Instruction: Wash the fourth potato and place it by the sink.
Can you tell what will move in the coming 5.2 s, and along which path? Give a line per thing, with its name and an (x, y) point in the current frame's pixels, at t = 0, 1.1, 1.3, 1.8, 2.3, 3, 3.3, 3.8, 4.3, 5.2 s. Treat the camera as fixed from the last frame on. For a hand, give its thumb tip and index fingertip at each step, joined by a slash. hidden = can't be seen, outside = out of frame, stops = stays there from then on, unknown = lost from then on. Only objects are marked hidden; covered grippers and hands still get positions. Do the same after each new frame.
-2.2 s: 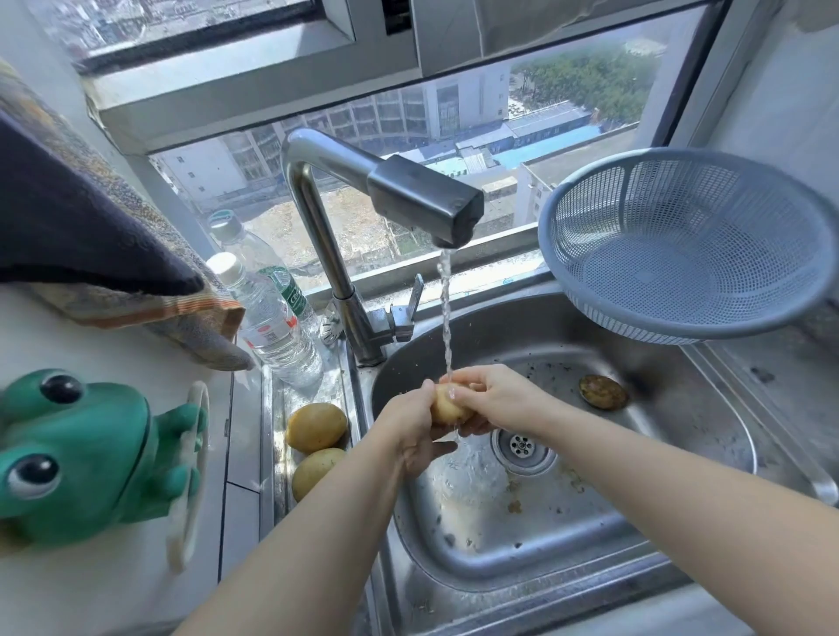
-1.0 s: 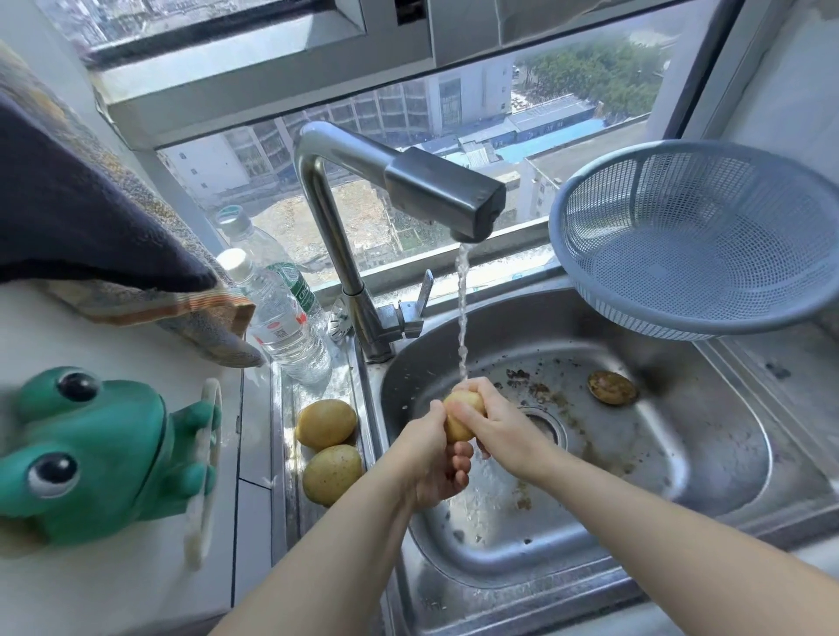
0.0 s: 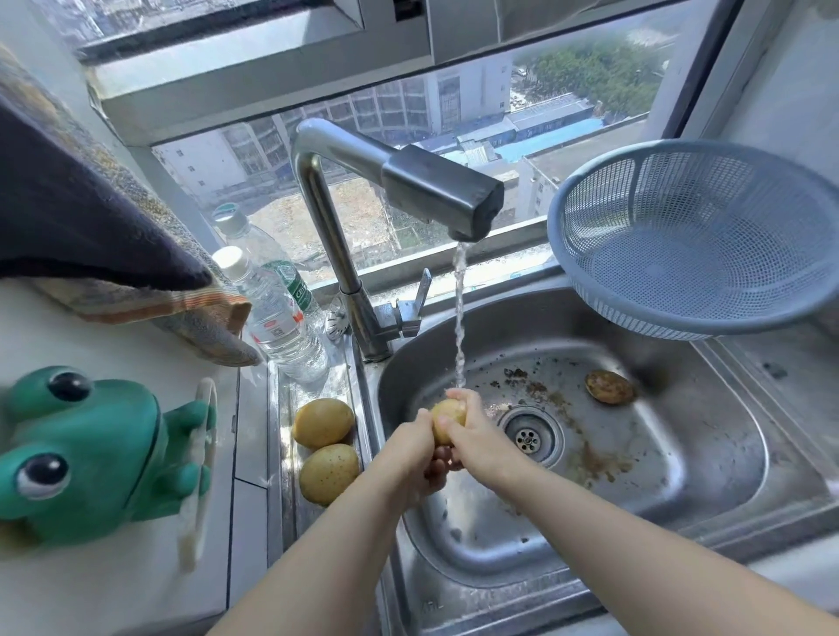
yellow potato: (448, 420) (457, 414) (465, 413) (452, 409) (456, 401) (460, 410) (459, 401) (471, 401) (468, 399) (459, 400)
left hand: (423, 407)/(448, 440) (482, 399)/(470, 400) (452, 389)/(465, 406) (438, 408)/(462, 412) (431, 388)/(462, 406) (440, 390)/(468, 407) (427, 383)/(473, 410) (460, 385)/(480, 395) (452, 385)/(477, 395) (432, 385)/(462, 412)
right hand: (439, 412)/(440, 395) (478, 379)/(450, 390) (464, 393)/(444, 383) (449, 406)/(440, 381) (453, 382)/(441, 375) (443, 379)/(443, 382) (442, 419)/(439, 372) (483, 363)/(457, 386) (479, 359)/(451, 379) (442, 382)/(439, 373)

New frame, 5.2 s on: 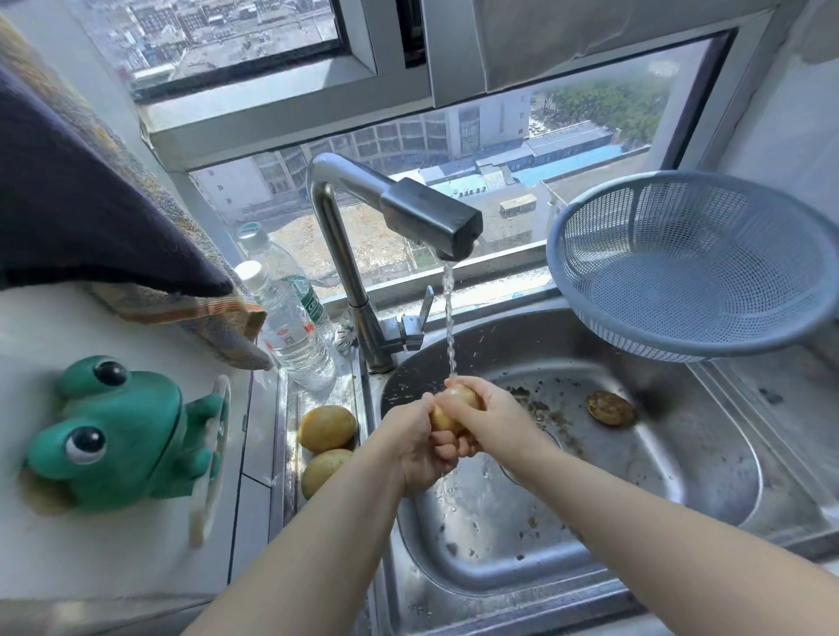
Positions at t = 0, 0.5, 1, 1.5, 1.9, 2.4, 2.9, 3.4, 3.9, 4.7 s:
yellow potato: (454, 409) (454, 404) (450, 411) (455, 411) (446, 416) (453, 410) (465, 403) (451, 398) (466, 404) (474, 415)
left hand: (430, 395)/(457, 421) (426, 388)/(455, 416) (432, 384)/(457, 408) (432, 384)/(471, 411) (424, 389)/(454, 416) (438, 393)/(474, 409) (442, 373)/(488, 386) (448, 364)/(461, 373) (489, 394)/(467, 370) (474, 401)/(489, 383)
right hand: (437, 391)/(436, 383) (430, 406)/(433, 371) (441, 392)/(437, 377) (432, 402)/(429, 390) (452, 415)/(440, 384) (433, 410)/(437, 382) (460, 368)/(453, 385) (465, 378)/(454, 382) (484, 381)/(457, 394) (478, 402)/(458, 410)

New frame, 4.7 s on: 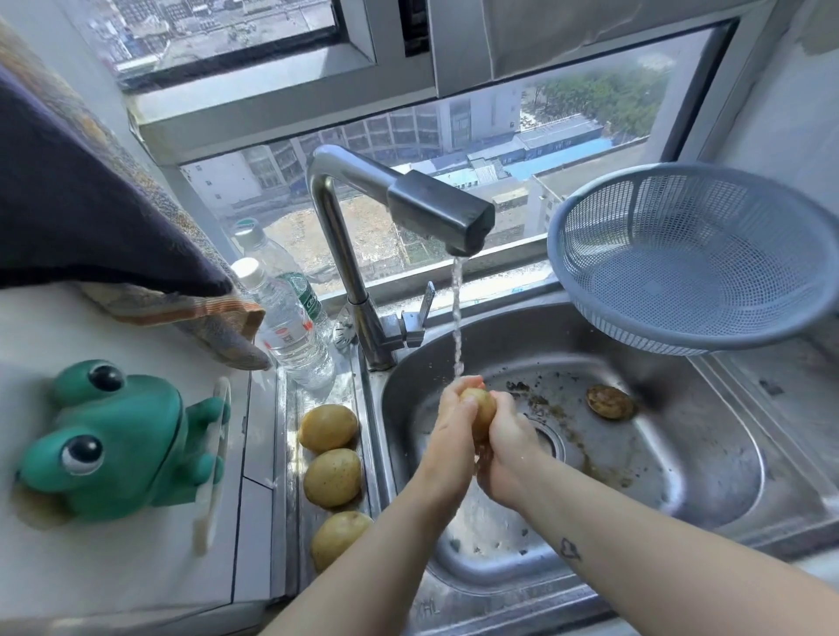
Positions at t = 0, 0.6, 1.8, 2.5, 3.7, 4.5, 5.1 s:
yellow potato: (478, 412) (467, 411) (463, 421) (456, 419) (457, 412) (460, 412) (459, 405)
left hand: (479, 398)/(494, 379) (459, 393)/(478, 380) (462, 388)/(479, 396) (439, 379)/(466, 396) (437, 372)/(469, 394) (440, 371)/(471, 393) (431, 367)/(462, 386)
right hand: (481, 398)/(462, 406) (475, 389)/(454, 402) (461, 374)/(439, 393) (452, 374)/(431, 385) (444, 405)/(432, 385) (456, 406)/(433, 385) (452, 362)/(430, 372)

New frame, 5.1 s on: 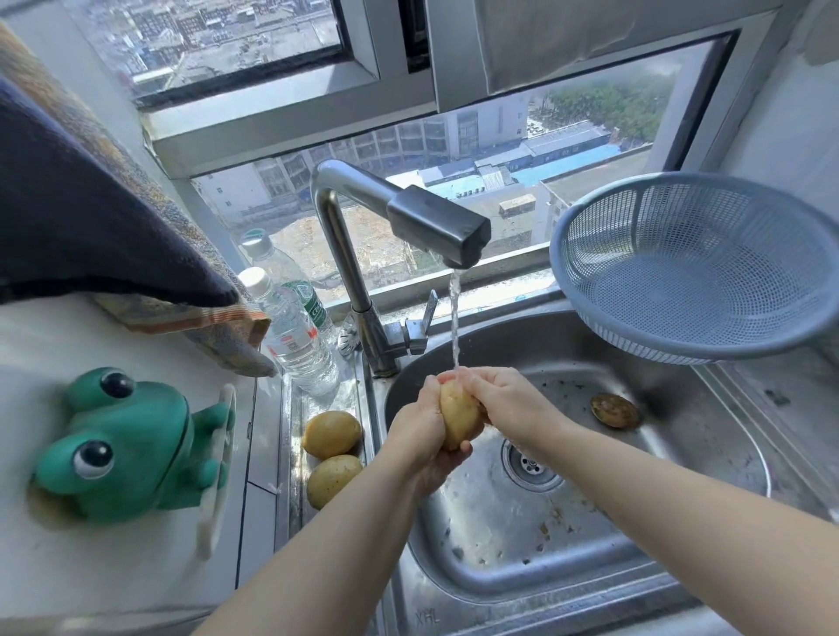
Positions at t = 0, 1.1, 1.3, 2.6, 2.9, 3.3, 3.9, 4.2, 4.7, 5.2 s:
left hand: (432, 374)/(463, 394) (453, 384)/(470, 389) (459, 390)/(481, 381) (462, 389)/(479, 400) (461, 383)/(482, 382) (456, 388)/(482, 395) (443, 379)/(458, 362) (450, 376)/(465, 356) (451, 369)/(467, 363) (459, 377)/(475, 363)
right hand: (453, 370)/(431, 380) (445, 371)/(436, 374) (464, 368)/(443, 386) (463, 376)/(436, 370) (450, 394)/(436, 368) (453, 374)/(426, 373) (449, 389)/(422, 366) (454, 370)/(428, 359) (451, 377)/(426, 371) (442, 371)/(419, 378)

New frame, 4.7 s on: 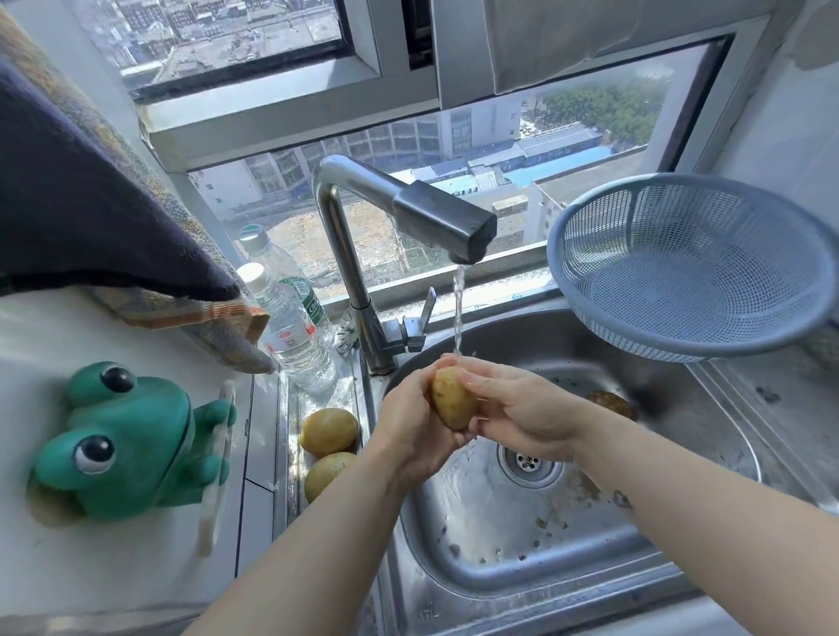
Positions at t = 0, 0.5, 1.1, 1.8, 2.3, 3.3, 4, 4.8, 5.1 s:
yellow potato: (454, 397) (459, 409) (473, 404) (461, 405) (461, 394) (451, 406) (462, 403) (461, 398) (460, 407)
left hand: (451, 367)/(467, 360) (459, 374)/(475, 360) (482, 395)/(499, 386) (475, 423)/(485, 390) (470, 416)/(481, 378) (484, 424)/(468, 382) (477, 416)/(474, 365) (489, 402)/(495, 392) (469, 362)/(483, 388)
right hand: (452, 374)/(427, 368) (443, 368)/(419, 375) (467, 361)/(447, 378) (448, 386)/(442, 379) (454, 374)/(443, 369) (442, 375)/(435, 390) (442, 378)/(430, 359) (459, 355)/(439, 388) (458, 353)/(421, 374)

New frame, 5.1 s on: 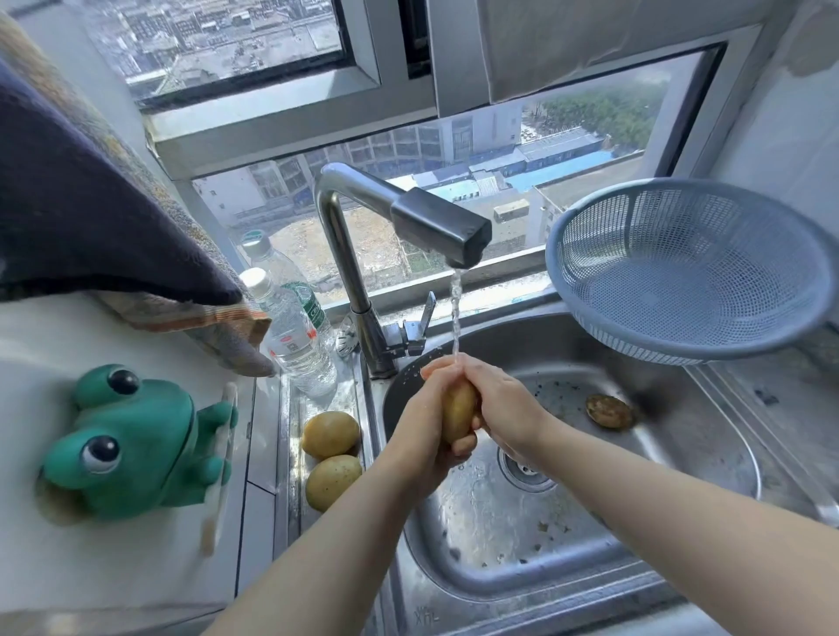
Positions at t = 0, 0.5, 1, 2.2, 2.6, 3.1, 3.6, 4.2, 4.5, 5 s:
yellow potato: (459, 409) (450, 403) (439, 396) (453, 373) (455, 378) (458, 390) (446, 388) (469, 371) (449, 370) (482, 495)
left hand: (467, 364)/(482, 390) (445, 370)/(472, 407) (430, 347)/(464, 405) (464, 362)/(465, 353) (427, 356)/(451, 397) (474, 363)/(487, 403) (423, 381)/(446, 406) (449, 373)/(456, 348) (428, 375)/(429, 353) (457, 489)/(464, 449)
right hand: (457, 356)/(420, 376) (452, 357)/(419, 367) (445, 359)/(419, 379) (455, 318)/(446, 368) (436, 390)/(440, 353) (472, 349)/(454, 378) (443, 409)/(424, 352) (482, 332)/(456, 386) (438, 384)/(438, 364) (471, 517)/(480, 478)

